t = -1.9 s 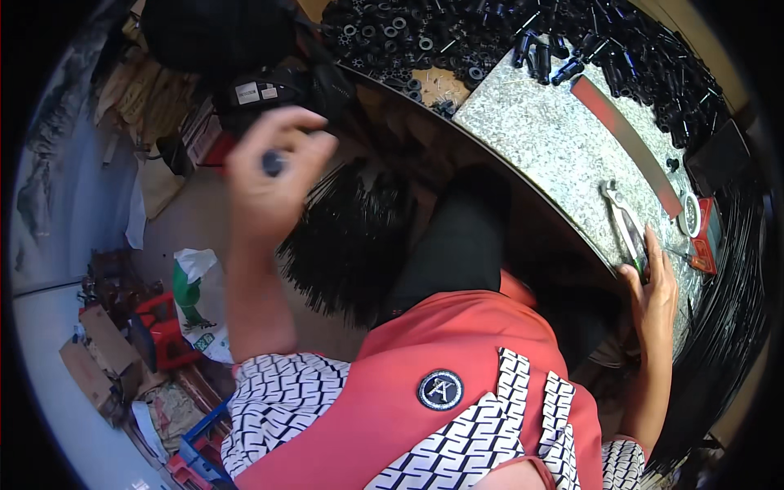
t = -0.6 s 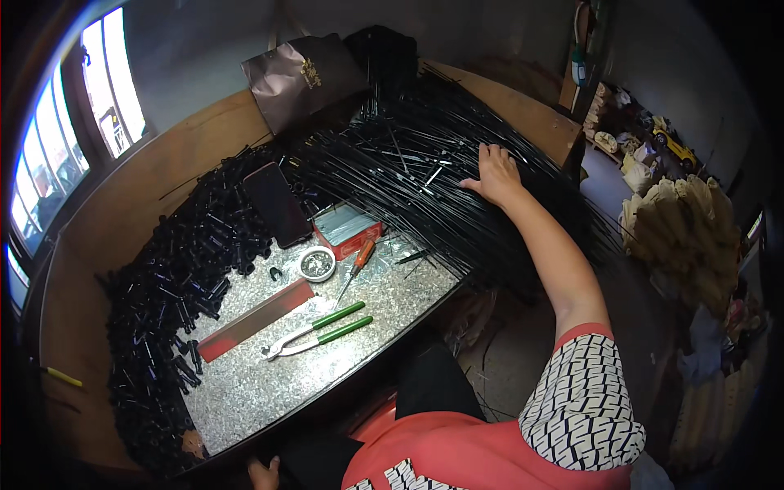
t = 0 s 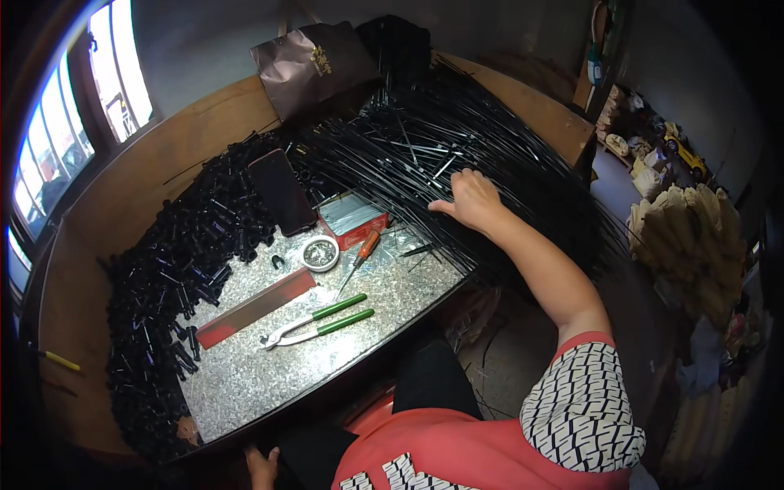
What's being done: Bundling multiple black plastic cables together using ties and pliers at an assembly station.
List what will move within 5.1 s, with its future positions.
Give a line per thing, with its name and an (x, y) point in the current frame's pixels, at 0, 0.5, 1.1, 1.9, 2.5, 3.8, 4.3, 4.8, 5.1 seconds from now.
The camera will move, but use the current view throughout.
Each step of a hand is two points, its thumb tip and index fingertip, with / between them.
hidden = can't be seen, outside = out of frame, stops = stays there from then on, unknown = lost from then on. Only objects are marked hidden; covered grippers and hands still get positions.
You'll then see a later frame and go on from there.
bundle of black umbrella ribs: hidden (439, 183) (438, 155) (450, 122) (467, 60) (213, 204) (203, 228) (215, 229) (199, 209)
left hand: (277, 451)/(252, 439) (280, 455)/(253, 443) (280, 457)/(254, 444) (281, 460)/(254, 445) (283, 464)/(257, 448) (154, 312)/(163, 308) (108, 304)/(94, 294) (101, 320)/(99, 315) (148, 324)/(148, 324)
right hand: (437, 205)/(460, 186) (439, 199)/(446, 191) (444, 169)/(454, 164) (446, 128)/(456, 129) (466, 67)/(478, 63) (282, 217)/(295, 202) (274, 228)/(289, 223) (282, 219)/(296, 209) (264, 217)/(281, 211)

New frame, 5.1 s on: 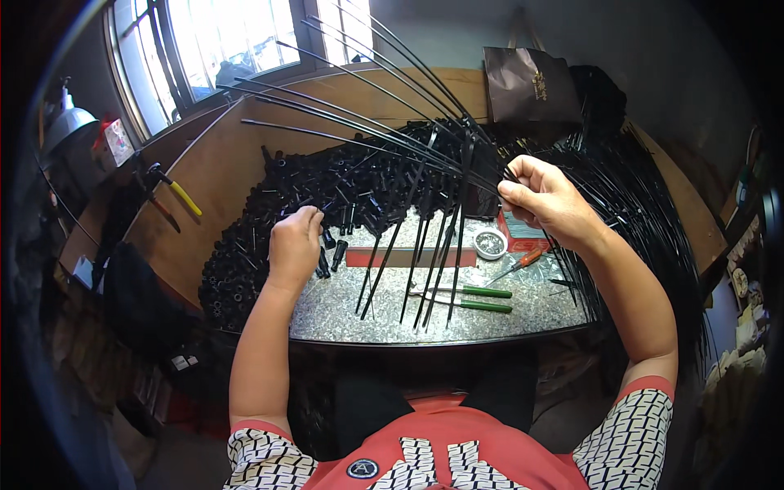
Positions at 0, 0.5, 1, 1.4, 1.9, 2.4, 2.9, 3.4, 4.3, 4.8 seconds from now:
green-handled pliers: (459, 298) (459, 298) (459, 298) (459, 298) (459, 298) (459, 298) (459, 298) (459, 298) (472, 297) (511, 278)
bundle of black umbrella ribs: (447, 153) (447, 164) (435, 184) (440, 170) (433, 179) (424, 192) (432, 168) (383, 210) (355, 239) (370, 257)
left hand: (318, 215)/(316, 215) (302, 214)/(302, 212) (237, 170)/(233, 166) (248, 201)/(244, 201) (236, 197)/(233, 195) (228, 184)/(225, 179) (263, 229)/(250, 230) (418, 253)/(359, 196) (348, 204)/(349, 196) (352, 194)/(357, 179)
right hand: (499, 187)/(511, 190) (498, 198)/(511, 195) (488, 224)/(504, 220) (490, 206)/(500, 208) (487, 215)/(498, 219) (485, 224)/(498, 225) (489, 209)/(497, 213) (428, 235)/(431, 211) (455, 301)/(458, 280) (468, 287)/(463, 284)

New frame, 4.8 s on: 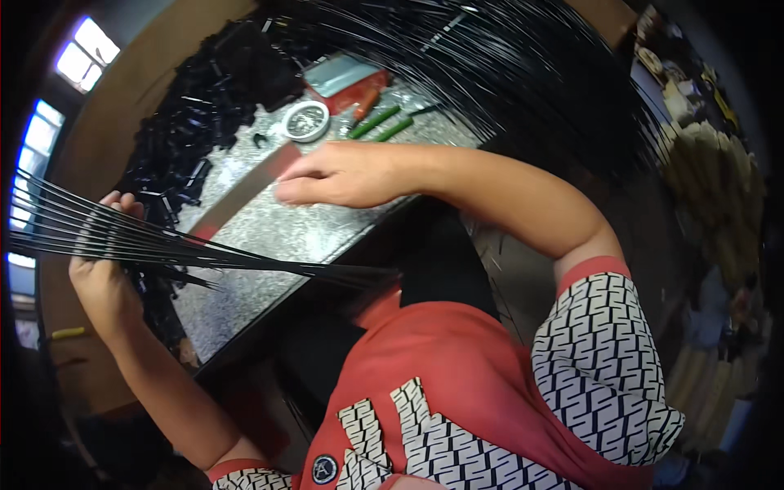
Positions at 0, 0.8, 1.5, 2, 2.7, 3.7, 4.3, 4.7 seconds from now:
bundle of black umbrella ribs: (178, 249) (236, 275) (286, 256) (277, 240) (268, 230) (276, 228) (280, 224) (275, 236)
left hand: (113, 215)/(113, 192) (239, 268)/(243, 231) (317, 295)/(295, 249) (327, 289)/(300, 247) (327, 283)/(306, 241) (341, 277)/(312, 236) (326, 271)/(314, 230) (330, 274)/(296, 229)
right hand: (285, 202)/(294, 193) (330, 304)/(346, 296) (345, 301)/(348, 290) (343, 290)/(328, 275) (366, 69)/(363, 78) (279, 160)/(297, 157) (260, 186)/(264, 170) (249, 187)/(243, 155)

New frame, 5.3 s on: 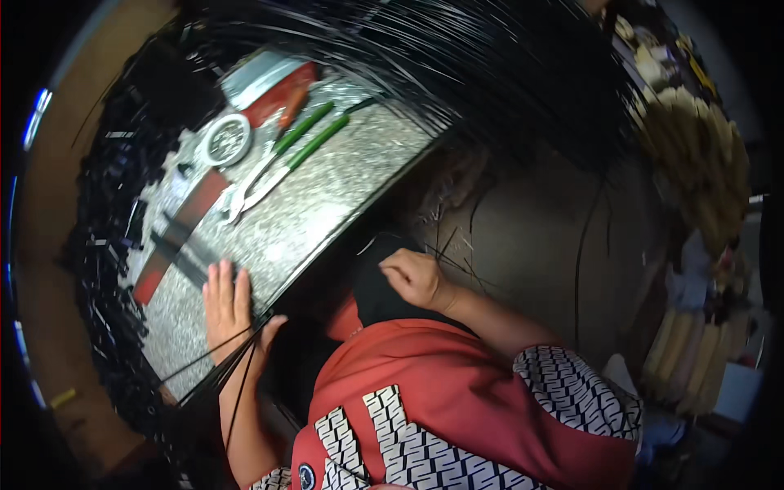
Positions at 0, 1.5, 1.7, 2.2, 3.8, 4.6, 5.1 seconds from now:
bundle of black umbrella ribs: (208, 277) hidden (190, 291) (201, 287) (213, 271) (210, 276) (211, 261)
right hand: (389, 266)/(387, 263) (450, 325)/(442, 318) (448, 317)/(441, 309) (469, 228)/(463, 221) unknown

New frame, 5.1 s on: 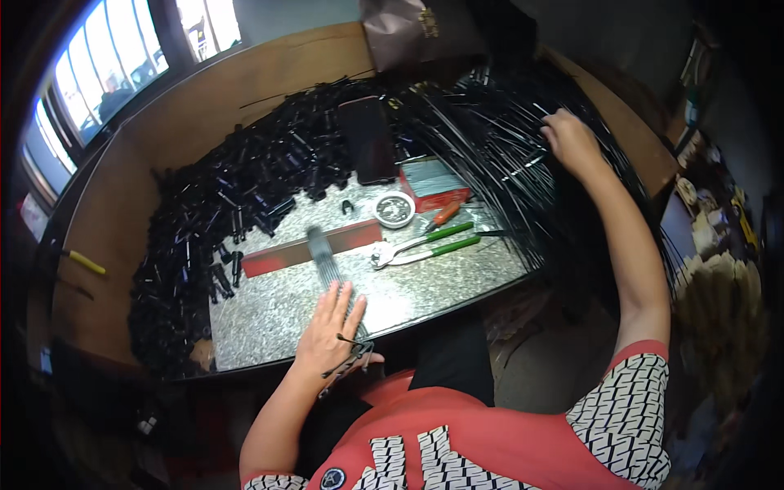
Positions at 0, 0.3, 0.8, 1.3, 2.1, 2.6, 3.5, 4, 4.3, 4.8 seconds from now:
single black umbrella rib: hidden hidden hidden hidden hidden hidden (356, 283) (356, 277) (364, 261) (360, 241)
left hand: (378, 359)/(357, 299) (374, 353)/(354, 304) (357, 341)/(348, 297) (368, 349)/(338, 299) (363, 346)/(343, 304) (350, 336)/(344, 305) (354, 340)/(341, 305) (370, 356)/(360, 309) stops
right hand: (542, 129)/(542, 124) (438, 172)/(441, 171) (435, 179)/(434, 178) (434, 177)/(433, 177) (344, 276)/(352, 283) (342, 280)/(348, 273) (352, 276)/(354, 280) (354, 284)/(350, 293) (365, 248)/(358, 254) (353, 220)/(362, 223)

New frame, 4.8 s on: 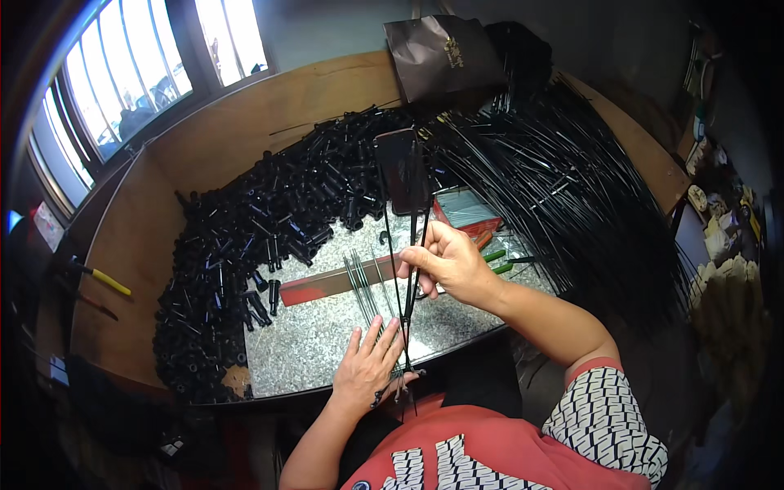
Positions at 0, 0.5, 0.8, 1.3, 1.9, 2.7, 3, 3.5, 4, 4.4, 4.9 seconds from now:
single black umbrella rib: (413, 269) (468, 195) (527, 79) (218, 150) (367, 106) hidden hidden hidden hidden hidden hidden
single black umbrella rib: hidden hidden hidden hidden hidden hidden hidden (618, 163) (628, 101) (583, 68) (423, 143)
left hand: (414, 375)/(402, 333) (416, 384)/(403, 332) (415, 379)/(400, 334) (414, 378)/(396, 338) (412, 378)/(388, 339) (404, 376)/(387, 329) (403, 376)/(386, 328) (405, 377)/(386, 328) (403, 378)/(385, 331) (393, 362)/(388, 326) (406, 376)/(385, 329)
right hand: (406, 250)/(414, 252) (481, 126)/(476, 141) (611, 50)/(589, 46) (259, 96)/(250, 106) (372, 99)/(379, 94) (633, 186)/(635, 187) (602, 190)/(614, 192) (613, 168)/(616, 167) (635, 107)/(634, 110) (575, 64)/(574, 74) (406, 135)/(418, 142)

